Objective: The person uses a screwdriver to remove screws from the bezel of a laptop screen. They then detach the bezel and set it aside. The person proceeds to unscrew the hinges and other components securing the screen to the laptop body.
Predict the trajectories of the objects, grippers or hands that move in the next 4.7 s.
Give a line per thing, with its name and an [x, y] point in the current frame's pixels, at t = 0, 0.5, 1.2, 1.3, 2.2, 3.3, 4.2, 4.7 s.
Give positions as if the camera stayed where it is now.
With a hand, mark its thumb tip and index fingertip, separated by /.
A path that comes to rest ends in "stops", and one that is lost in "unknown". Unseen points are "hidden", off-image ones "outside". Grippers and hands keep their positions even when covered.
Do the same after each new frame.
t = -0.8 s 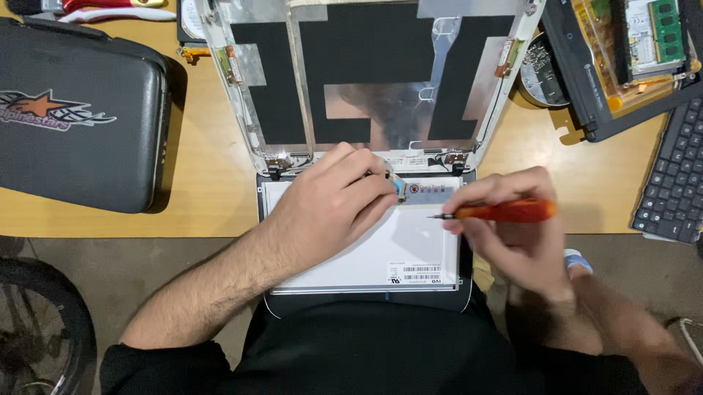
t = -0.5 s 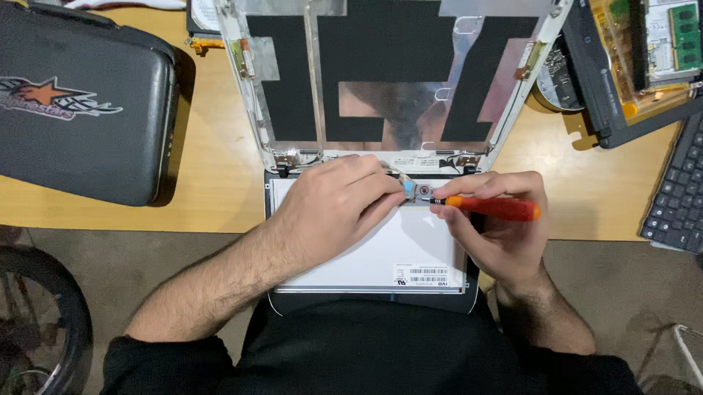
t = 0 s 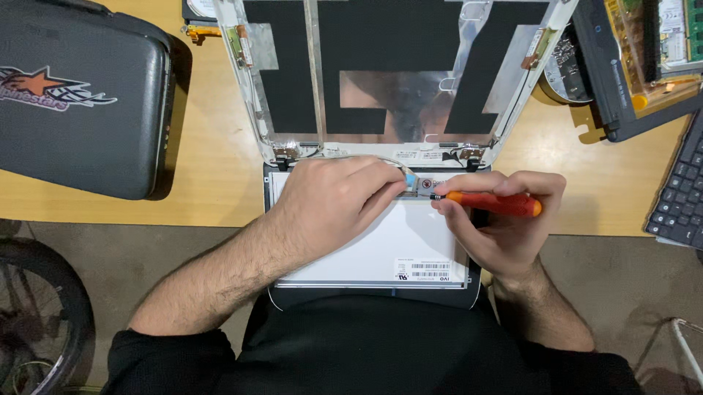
red and orange screwdriver: [483, 202] [481, 202] [480, 205] [479, 204] [480, 207] [457, 219] [460, 221] [460, 225]
right hand: [439, 207]/[502, 193] [437, 205]/[497, 193] [435, 207]/[496, 198] [436, 209]/[494, 198] [435, 209]/[496, 197] [423, 229]/[469, 211] stops

